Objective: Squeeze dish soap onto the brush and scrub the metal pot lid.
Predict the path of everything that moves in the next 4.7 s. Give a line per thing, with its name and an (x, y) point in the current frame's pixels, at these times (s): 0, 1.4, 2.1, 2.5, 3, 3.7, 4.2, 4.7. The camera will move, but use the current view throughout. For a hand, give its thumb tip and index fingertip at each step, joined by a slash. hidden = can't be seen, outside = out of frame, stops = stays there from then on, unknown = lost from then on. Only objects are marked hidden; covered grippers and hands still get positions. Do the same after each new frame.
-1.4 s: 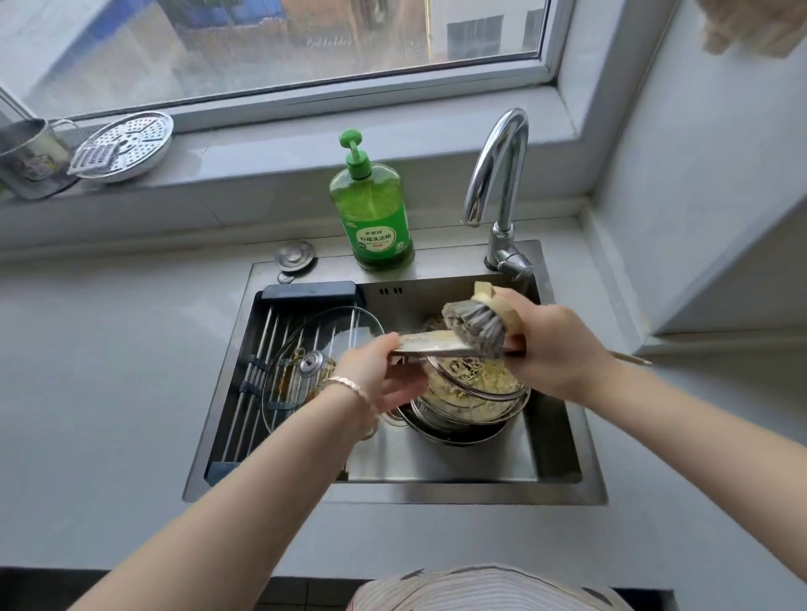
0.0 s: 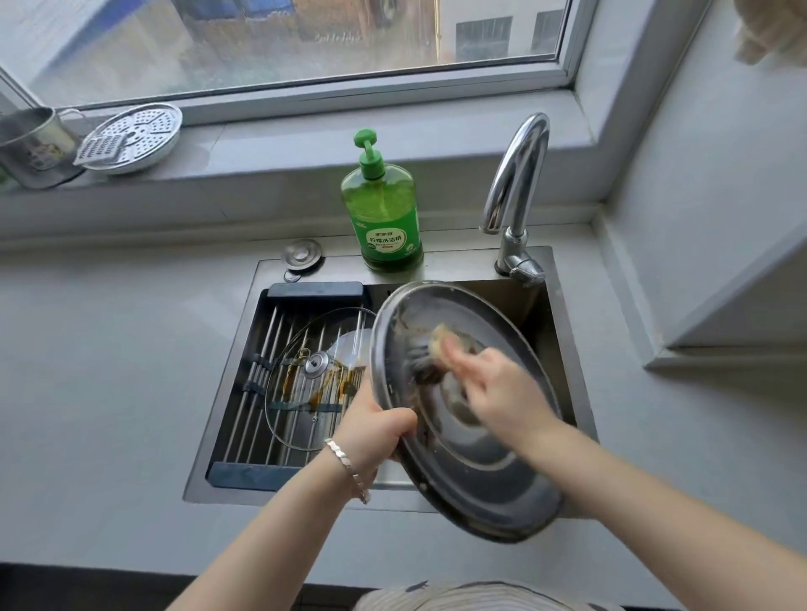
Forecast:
metal pot lid: (464, 413) (488, 431) (482, 417) (476, 416) (488, 406) (467, 393) (427, 389) (431, 388)
wooden-handled dish brush: (445, 349) (429, 324) (471, 328) (494, 337) (406, 391) (421, 455) (461, 374) (426, 395)
left hand: (413, 429)/(415, 370) (424, 443)/(437, 384) (423, 453)/(427, 391) (415, 457)/(418, 386) (419, 453)/(430, 402) (376, 363)/(380, 373) (369, 376)/(375, 369) (364, 389)/(365, 372)
right hand: (455, 362)/(439, 327) (447, 351)/(421, 316) (480, 359)/(468, 324) (497, 361)/(487, 325) (431, 421)/(398, 385) (453, 479)/(405, 445) (479, 392)/(454, 360) (453, 421)/(420, 388)

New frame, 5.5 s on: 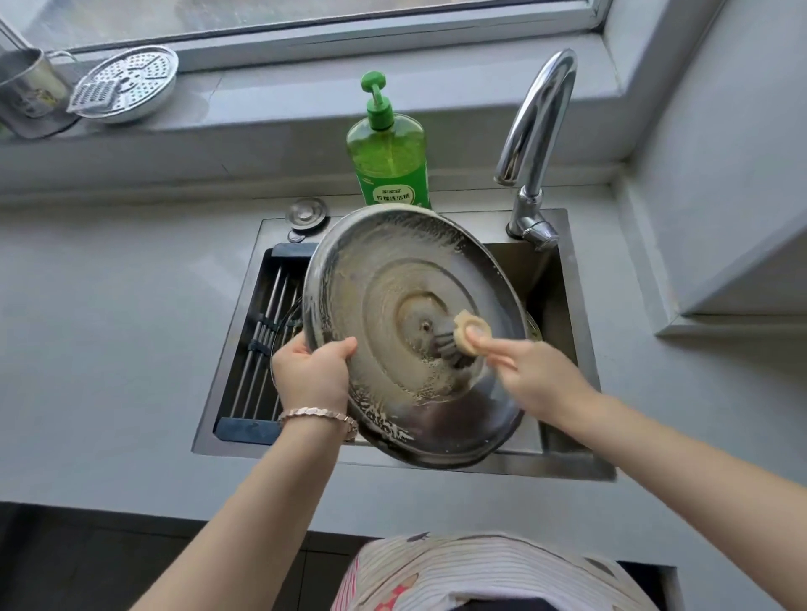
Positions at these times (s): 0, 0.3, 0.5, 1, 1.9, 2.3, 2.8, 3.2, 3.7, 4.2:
metal pot lid: (419, 334) (407, 312) (412, 310) (425, 358) (437, 331) (425, 321) (424, 316) (427, 320) (440, 329) (454, 350)
wooden-handled dish brush: (470, 335) (452, 381) (430, 408) (565, 410) (437, 380) (496, 369) (471, 400) (533, 361) (501, 370) (498, 342)
left hand: (354, 340)/(353, 327) (344, 327)/(337, 315) (349, 319)/(346, 314) (347, 346)/(345, 345) (393, 396)/(400, 361) (394, 386)/(391, 339) (387, 382)/(380, 332) (393, 381)/(387, 320) (415, 387)/(396, 317) (421, 407)/(413, 339)
right hand: (487, 355)/(459, 327) (475, 403)/(440, 377) (451, 435)/(416, 406) (523, 352)/(537, 369) (464, 399)/(431, 371) (509, 380)/(480, 357) (491, 419)/(460, 393) (551, 370)/(521, 347) (523, 382)/(493, 360) (515, 358)/(489, 336)

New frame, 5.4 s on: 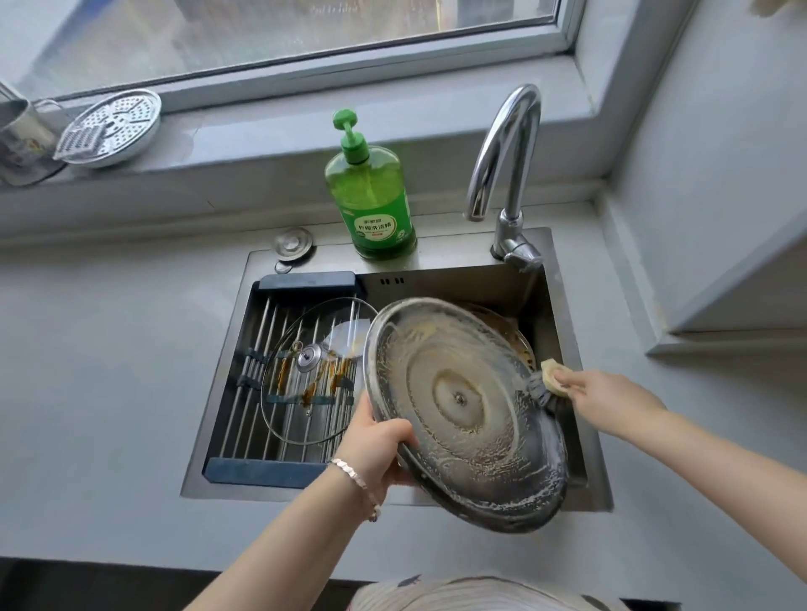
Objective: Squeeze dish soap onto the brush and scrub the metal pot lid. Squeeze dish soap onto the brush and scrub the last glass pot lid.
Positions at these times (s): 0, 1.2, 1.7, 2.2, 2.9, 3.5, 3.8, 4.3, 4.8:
metal pot lid: (464, 411) (440, 358) stops
wooden-handled dish brush: (552, 379) (495, 335) (430, 259) (391, 199) (391, 199) (424, 302) (428, 340) (438, 356) (439, 338)
glass pot lid: (317, 370) (317, 370) (317, 370) (317, 370) (317, 370) (317, 370) (327, 369) (310, 354) (308, 355)
left hand: (407, 443)/(410, 390) (426, 390)/(425, 398) (337, 173)/(344, 162) (358, 104)/(363, 127) (363, 111)/(362, 122) (326, 385)/(325, 395) (313, 409)/(324, 425) (303, 376)/(299, 367) (237, 361)/(271, 355)
right hand: (570, 384)/(546, 374) (508, 343)/(491, 322) (426, 265)/(427, 243) (378, 190)/(379, 177) (379, 187)/(373, 176) (425, 312)/(420, 286) (431, 352)/(424, 327) (439, 369)/(436, 342) (444, 356)/(432, 318)

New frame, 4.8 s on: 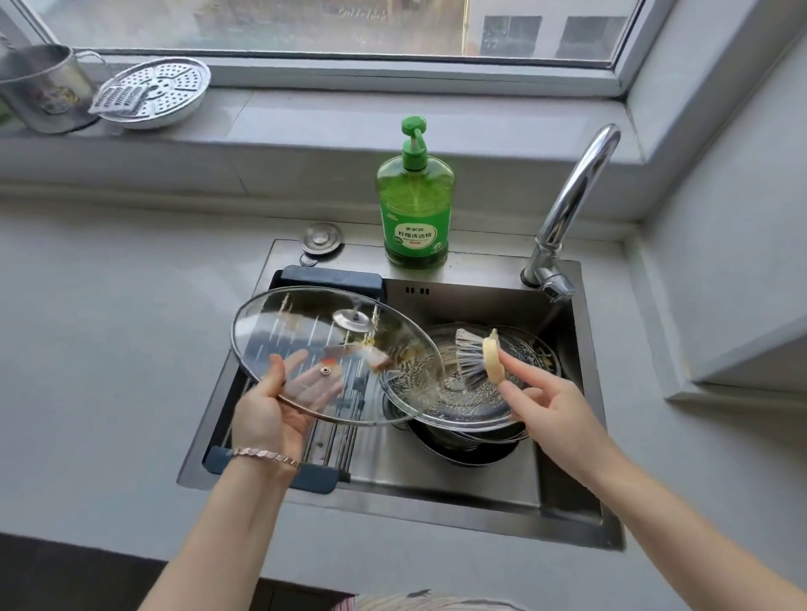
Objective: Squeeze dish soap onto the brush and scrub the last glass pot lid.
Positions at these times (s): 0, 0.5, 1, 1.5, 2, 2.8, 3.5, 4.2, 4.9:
wooden-handled dish brush: (492, 359) (480, 360) (459, 392) (465, 386) (528, 316) (486, 347) (542, 351) (526, 364) (460, 405)
glass pot lid: (337, 355) (424, 382) (446, 412) (449, 412) (452, 427) (447, 418) (440, 412) (418, 384) (394, 372)
left hand: (278, 353)/(312, 352) (377, 335)/(414, 353) (411, 344)/(439, 374) (431, 348)/(445, 389) (446, 378)/(452, 400) (418, 359)/(437, 386) (416, 370)/(420, 375) (385, 338)/(389, 368) (347, 325)/(371, 347)
right hand: (495, 378)/(486, 338) (492, 384)/(469, 342) (480, 413)/(450, 374) (484, 414)/(456, 376) (535, 335)/(522, 302) (496, 372)/(482, 345) (538, 359)/(529, 339) (525, 383)/(519, 357) (472, 431)/(455, 397)

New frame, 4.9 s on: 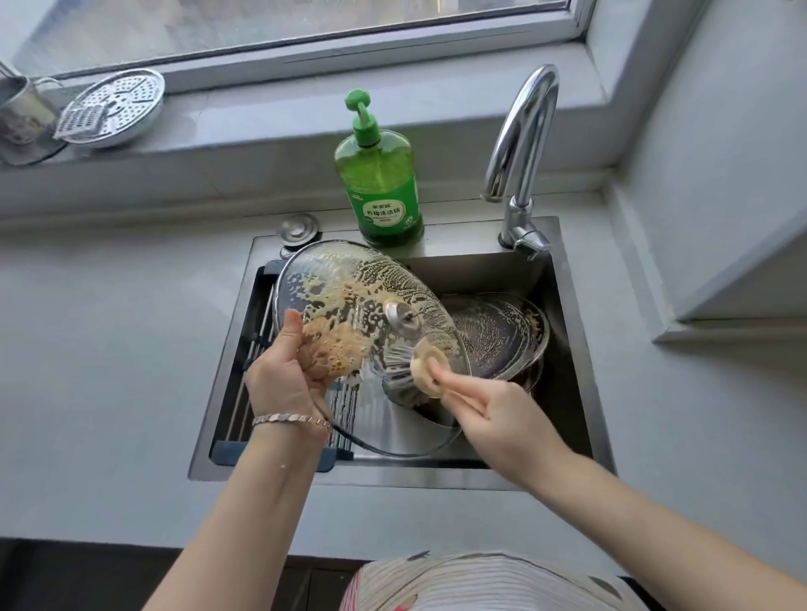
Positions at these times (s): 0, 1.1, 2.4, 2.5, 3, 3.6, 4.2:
wooden-handled dish brush: (427, 369) (435, 367) (426, 410) (461, 372) (457, 345) (461, 345) (569, 397)
glass pot lid: (372, 348) (378, 351) (363, 332) (364, 335) (382, 354) (373, 356) (455, 355)
left hand: (303, 305)/(328, 323) (306, 317)/(329, 331) (285, 313)/(308, 324) (283, 316)/(308, 327) (311, 321)/(331, 330) (303, 324)/(322, 335) (368, 363)/(378, 367)
right hand: (441, 392)/(423, 362) (451, 388)/(422, 360) (442, 436)/(421, 405) (472, 388)/(457, 357) (471, 366)/(461, 342) (467, 363)/(457, 337) (533, 328)/(522, 340)

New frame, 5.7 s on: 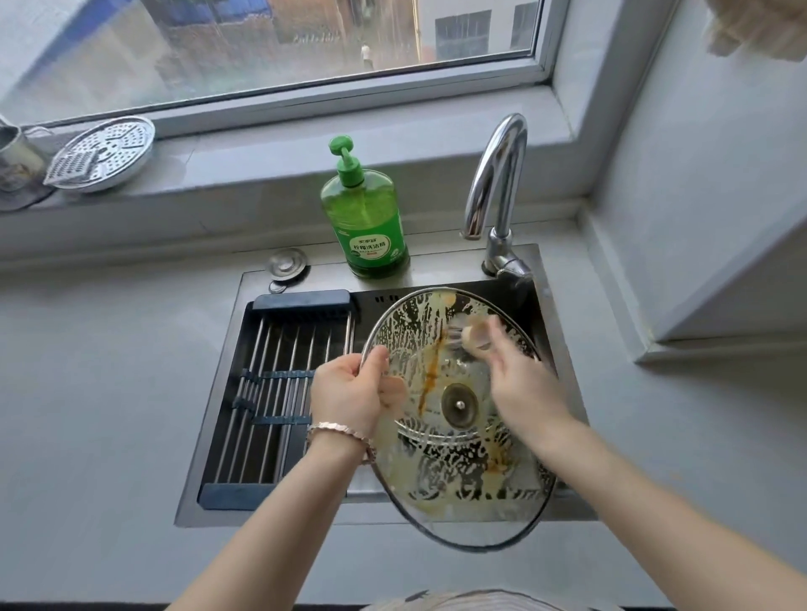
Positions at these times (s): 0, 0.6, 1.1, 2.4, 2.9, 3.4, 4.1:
wooden-handled dish brush: (477, 335) (469, 331) (440, 308) (379, 384) (330, 387) (429, 366) (476, 449)
glass pot lid: (458, 418) (468, 416) (472, 411) (381, 388) (370, 388) (368, 385) (396, 363)
left hand: (385, 342)/(383, 375) (398, 384)/(405, 373) (404, 394)/(399, 367) (322, 378)/(321, 348) (315, 354)/(311, 342) (299, 358)/(295, 346) (316, 372)/(349, 364)
right hand: (488, 345)/(485, 304) (476, 347)/(467, 306) (452, 328)/(445, 282) (398, 401)/(377, 363) (347, 409)/(327, 364) (426, 383)/(433, 347) (452, 397)/(463, 392)

